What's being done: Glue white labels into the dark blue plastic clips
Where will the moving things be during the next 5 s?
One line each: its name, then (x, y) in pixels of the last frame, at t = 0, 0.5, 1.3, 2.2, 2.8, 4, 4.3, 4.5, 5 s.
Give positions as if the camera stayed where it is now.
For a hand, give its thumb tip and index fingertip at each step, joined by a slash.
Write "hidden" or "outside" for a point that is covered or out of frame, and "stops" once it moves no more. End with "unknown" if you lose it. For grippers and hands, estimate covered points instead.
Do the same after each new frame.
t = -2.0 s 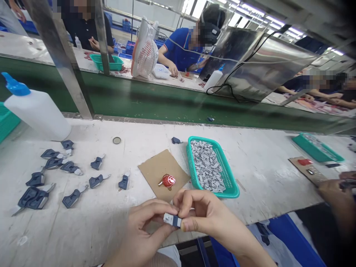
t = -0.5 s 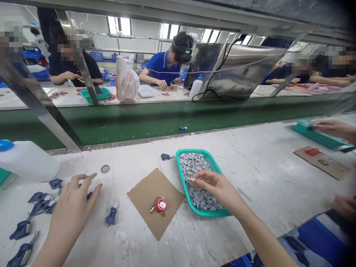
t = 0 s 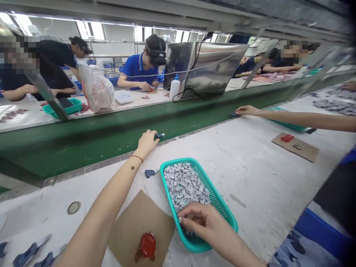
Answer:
dark blue plastic clip: (159, 136) (143, 139) outside outside outside hidden outside hidden hidden
small white label: (181, 220) (180, 214) (138, 245) outside outside outside outside hidden hidden
left hand: (160, 139)/(158, 134) (145, 135)/(147, 136) outside outside outside outside outside unknown
right hand: (181, 219)/(178, 221) (182, 217)/(176, 213) (141, 247)/(137, 257) outside outside unknown

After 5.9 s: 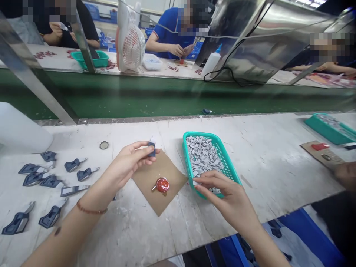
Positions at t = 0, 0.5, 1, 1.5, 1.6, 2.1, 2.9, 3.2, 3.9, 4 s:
dark blue plastic clip: (151, 150) (138, 205) (150, 205) (155, 201) (156, 202) (154, 210) (148, 232) (132, 207) (106, 190) (100, 187)
dark blue plastic clip: (207, 111) (207, 111) (207, 111) (207, 111) (207, 111) (207, 111) (207, 111) (207, 111) (154, 110) (158, 121)
small white label: (195, 182) (161, 183) (161, 183) (163, 194) (161, 198) (156, 213) (152, 240) hidden hidden hidden
left hand: (153, 145)/(156, 146) (138, 202)/(139, 198) (149, 205)/(149, 200) (156, 204)/(156, 197) (156, 205)/(157, 197) (156, 214)/(156, 206) (151, 245)/(156, 222) (138, 212)/(139, 197) (100, 195)/(105, 177) (96, 197)/(100, 176)
right hand: (195, 184)/(191, 183) (165, 183)/(162, 187) (164, 183)/(159, 187) (163, 194)/(162, 193) (162, 199)/(160, 197) (159, 211)/(152, 212) (145, 259)/(158, 219) (149, 213)/(148, 192) (148, 114)/(149, 112) (152, 122)/(150, 119)

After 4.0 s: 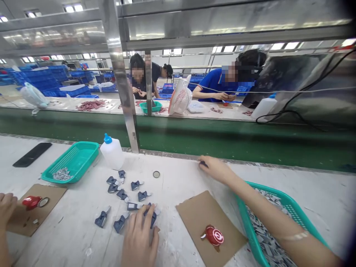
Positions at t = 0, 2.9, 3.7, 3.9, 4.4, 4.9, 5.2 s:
dark blue plastic clip: (203, 163) (232, 199) (232, 199) (232, 199) (218, 193) (224, 248) outside
white glue bottle with blue cap: (112, 154) outside outside (172, 253) (144, 210) (125, 178) (125, 178)
left hand: (150, 224)/(155, 205) outside outside outside/(197, 241) unknown
right hand: (199, 165)/(197, 161) outside/(188, 242) outside/(183, 241) outside/(197, 261) (213, 192)/(213, 190) (221, 245)/(211, 233) outside/(241, 240)

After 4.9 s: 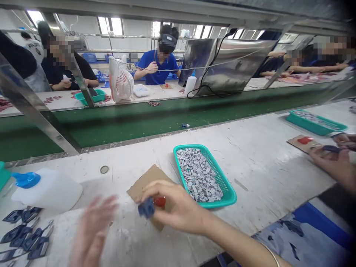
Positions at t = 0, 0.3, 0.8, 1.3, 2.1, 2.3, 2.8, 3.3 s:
dark blue plastic clip: (147, 208) (160, 232) (145, 231) (145, 235) (143, 235) (143, 234) (138, 230) (134, 234)
small white label: hidden hidden hidden (184, 184) (160, 196) (159, 196) (163, 196) (148, 233)
right hand: (152, 204)/(141, 199) (179, 211)/(165, 192) (194, 167)/(190, 170) (184, 182)/(184, 184) (165, 197)/(160, 198) (164, 197)/(158, 198) (167, 197)/(163, 198) (153, 233)/(146, 234)

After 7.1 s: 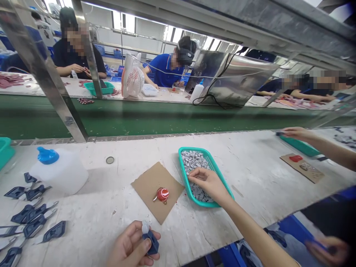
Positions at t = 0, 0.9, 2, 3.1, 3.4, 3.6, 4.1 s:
dark blue plastic clip: (150, 240) (145, 225) (150, 219) (146, 235) (145, 228) (149, 226) (148, 226)
small white label: (189, 177) (175, 186) (159, 213) (155, 236) (154, 229) (157, 228) (154, 229)
left hand: (151, 235)/(147, 232) (148, 225)/(147, 223) (155, 220)/(153, 215) (156, 235)/(151, 229) (155, 230)/(152, 228) (156, 225)/(153, 226) (151, 226)/(150, 221)
right hand: (187, 176)/(191, 179) (177, 187)/(177, 187) (159, 217)/(159, 213) (152, 238)/(163, 225) (152, 231)/(162, 226) (157, 217)/(161, 223) (163, 212)/(163, 218)

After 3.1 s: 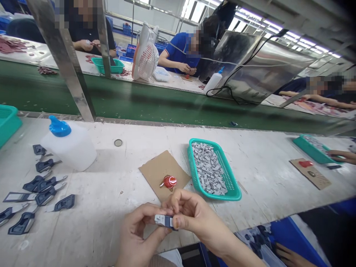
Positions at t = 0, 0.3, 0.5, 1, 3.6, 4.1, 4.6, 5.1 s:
dark blue plastic clip: (166, 221) (164, 214) (166, 212) (163, 212) (82, 198) stops
small white label: (172, 222) (170, 215) (172, 214) (168, 215) hidden hidden hidden hidden
small white label: hidden hidden hidden hidden (172, 180) (182, 176) (178, 179) (189, 177)
left hand: (174, 221)/(166, 215) (172, 216)/(166, 213) (173, 212)/(166, 212) (166, 211)/(162, 206) unknown
right hand: (171, 224)/(179, 213) (171, 217)/(177, 213) (174, 204)/(175, 210) (179, 200)/(176, 206) (178, 181)/(171, 181) (183, 176)/(180, 175) (182, 180)/(176, 179) (193, 178)/(186, 176)

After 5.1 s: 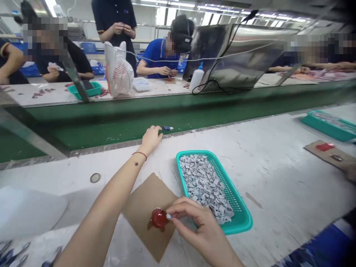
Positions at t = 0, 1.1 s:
dark blue plastic clip: (168, 128) (131, 204)
small white label: (169, 217) (159, 214)
left hand: (164, 134)/(162, 130) (138, 190)/(144, 181)
right hand: (173, 216)/(165, 216) (167, 207)/(161, 204)

